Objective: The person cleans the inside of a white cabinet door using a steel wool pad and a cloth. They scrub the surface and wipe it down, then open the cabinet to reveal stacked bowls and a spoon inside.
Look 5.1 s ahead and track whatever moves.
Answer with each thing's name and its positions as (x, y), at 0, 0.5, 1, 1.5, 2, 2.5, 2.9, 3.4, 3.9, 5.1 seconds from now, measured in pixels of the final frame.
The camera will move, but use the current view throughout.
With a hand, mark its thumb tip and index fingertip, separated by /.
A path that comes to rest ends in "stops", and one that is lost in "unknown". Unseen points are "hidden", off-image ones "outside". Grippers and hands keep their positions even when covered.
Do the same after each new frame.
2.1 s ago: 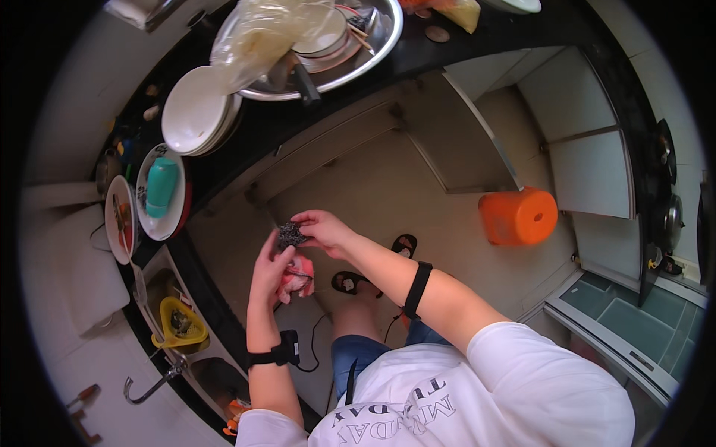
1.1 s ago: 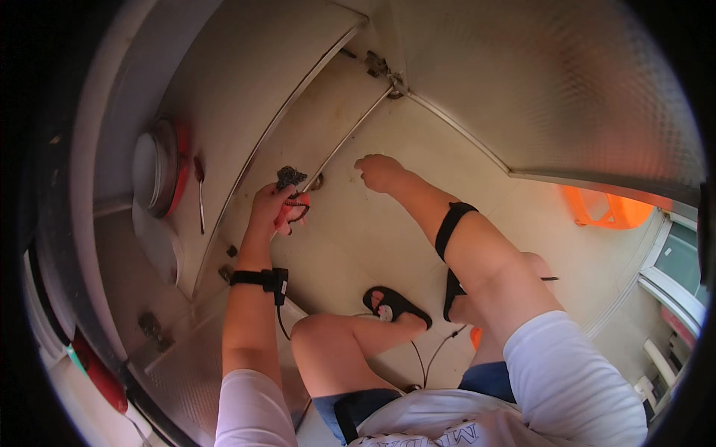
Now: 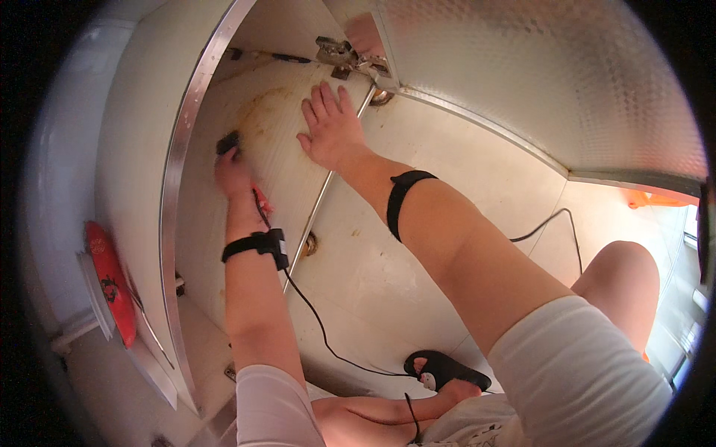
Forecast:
steel wool pad: (228, 143) (263, 115) (245, 94) (215, 131) (205, 182) (204, 261) (221, 284) (210, 316) (206, 295) (207, 298)
left hand: (244, 154)/(239, 147) (263, 139)/(262, 126) (249, 115)/(252, 102) (232, 134)/(230, 127) (218, 191)/(216, 185) (221, 263)/(212, 263) (238, 296)/(232, 289) (223, 312)/(215, 306) (221, 298)/(214, 294) (221, 297)/(219, 297)
right hand: (302, 134)/(309, 99) (298, 138)/(306, 101) (297, 130)/(304, 95) (311, 128)/(317, 92) (295, 142)/(301, 106) (293, 161)/(297, 124) unknown

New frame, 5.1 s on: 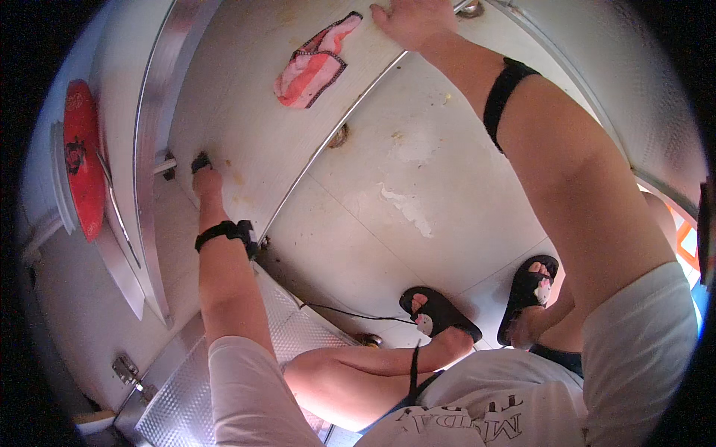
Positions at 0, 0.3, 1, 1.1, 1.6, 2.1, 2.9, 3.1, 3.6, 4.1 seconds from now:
steel wool pad: (200, 163) (270, 166) (237, 163) (218, 156) (239, 161) (268, 178) (220, 172) (228, 165) (199, 188) (217, 201)
left hand: (218, 163)/(216, 164) (275, 180)/(274, 172) (229, 168)/(228, 163) (212, 160)/(211, 157) (233, 164)/(232, 160) (261, 183)/(258, 181) (214, 173)/(214, 169) (221, 170)/(221, 167) (201, 186)/(200, 183) (217, 177)/(214, 178)

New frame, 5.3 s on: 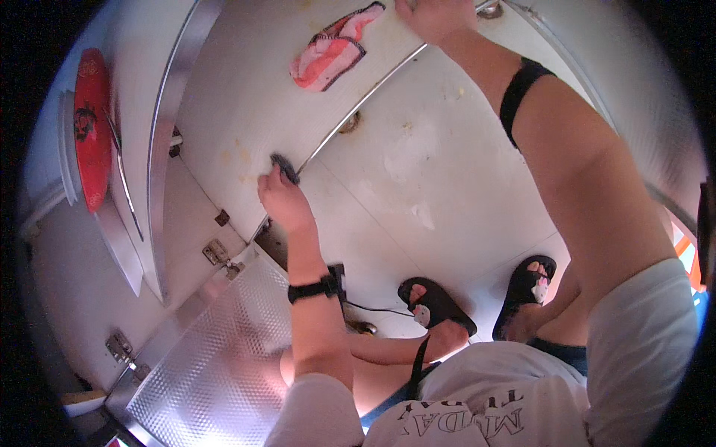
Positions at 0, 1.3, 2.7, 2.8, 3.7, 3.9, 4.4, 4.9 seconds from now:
steel wool pad: (284, 168) (348, 26) outside outside outside outside (256, 38) (256, 40)
pink and red striped cloth: (332, 51) (398, 17) (386, 36) (386, 36) (386, 36) (386, 36) (386, 36) (390, 24)
left hand: (278, 173)/(275, 165) outside outside outside outside outside (270, 10)/(269, 2) (402, 39)/(392, 16)
right hand: (401, 1)/outside outside unknown

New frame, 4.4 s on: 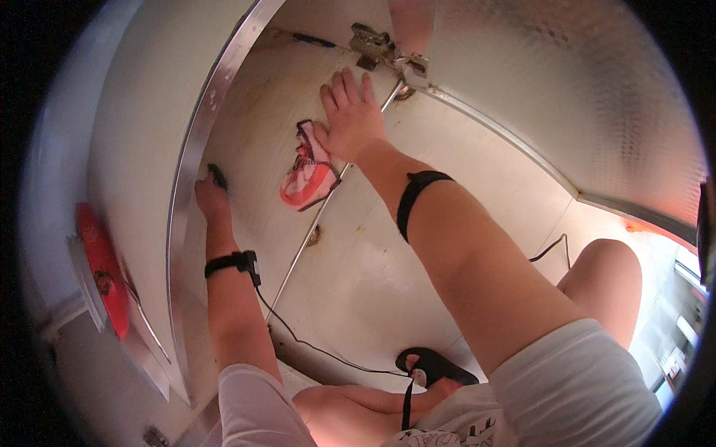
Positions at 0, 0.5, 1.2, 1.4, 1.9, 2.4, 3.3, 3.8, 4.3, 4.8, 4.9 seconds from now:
pink and red striped cloth: (309, 173) (315, 159) (257, 223) (203, 241) (192, 291) (244, 244) (205, 273) (187, 166) (224, 100) (282, 43) (301, 54)
black pen-like tool: (314, 40) (314, 40) (314, 40) (314, 40) (314, 40) (314, 40) (314, 40) (314, 40) (314, 40) (314, 40) (357, 57)
left hand: (217, 175)/(214, 165) (314, 203)/(302, 183) (263, 257)/(251, 243) (211, 260)/(202, 252) (197, 283)/(198, 284) (248, 278)/(240, 264) (209, 268)/(212, 265) (188, 163)/(192, 157) (273, 84)/(273, 70) (292, 55)/(292, 46) (302, 67)/(302, 53)
right hand: (313, 126)/(327, 86) (307, 141)/(317, 102) (307, 153)/(315, 117) (302, 157)/(308, 123) (297, 165)/(301, 132) (307, 163)/(314, 128) (323, 134)/(333, 97) (318, 126)/(328, 92) (327, 120)/(337, 88) (330, 119)/(341, 84) (334, 125)/(345, 90)

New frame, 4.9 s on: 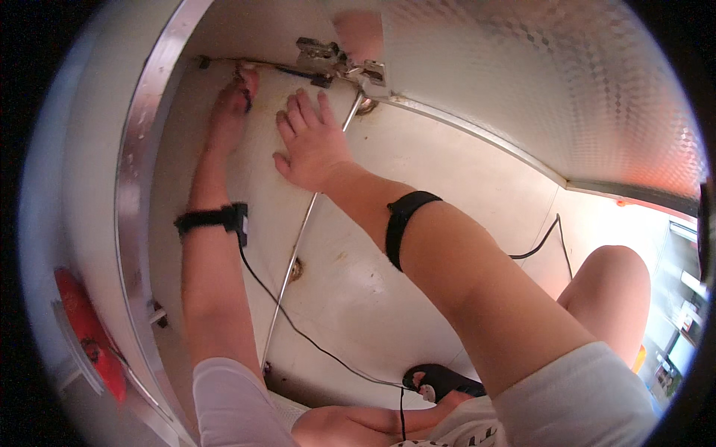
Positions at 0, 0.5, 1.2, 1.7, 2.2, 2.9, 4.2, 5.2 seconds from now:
pink and red striped cloth: (247, 83) (266, 181) (270, 228) (270, 228) (270, 228) (270, 228) (270, 228) (222, 283)
wooden chopstick: (262, 64) (262, 64) (262, 64) (295, 78) (213, 127) hidden hidden hidden
black pen-like tool: (304, 76) (314, 88) (314, 88) (314, 88) (331, 111) hidden hidden hidden
left hand: (241, 97)/(240, 82) (269, 208)/(265, 178) (213, 338)/(195, 330) (204, 323)/(188, 316) (193, 338)/(175, 329) (179, 411)/(161, 399) (209, 382)/(191, 375) (225, 295)/(210, 295)
right hand: (278, 159)/(284, 115) (266, 150)/(276, 99) (227, 172)/(231, 126) (213, 96)/(220, 79) (250, 171)/(257, 149) unknown

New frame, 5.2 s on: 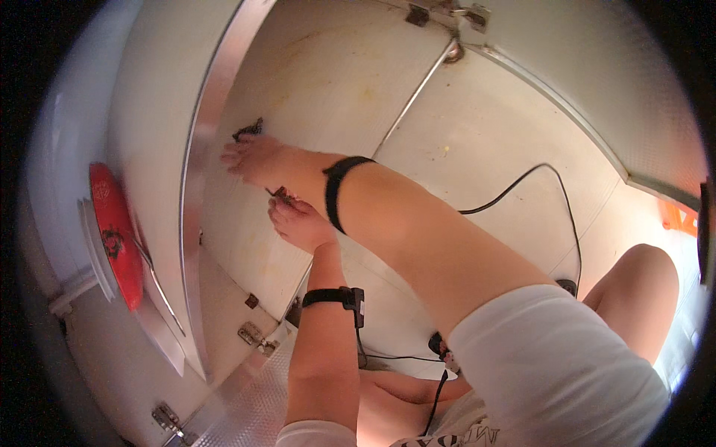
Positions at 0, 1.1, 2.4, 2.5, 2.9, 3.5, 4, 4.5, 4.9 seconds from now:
steel wool pad: (248, 131) hidden outside outside outside outside outside (313, 7) (371, 40)
pink and red striped cloth: (282, 197) (305, 183) stops
left hand: (296, 197)/(277, 196) (279, 192)/(260, 191) (276, 191)/(261, 189) (276, 191)/(260, 189) (281, 192)/(263, 188) (306, 178)/(285, 175) (302, 174)/(281, 174) (300, 168)/(278, 167) (319, 166)/(298, 167)
right hand: (248, 172)/(236, 165) (276, 70)/(272, 58) (318, 29)/(320, 23) (309, 15)/(314, 9) (358, 28)/(353, 12) (317, 31)/(318, 28) (309, 37)/(309, 32) (299, 37)/(302, 33) (361, 76)/(353, 65)

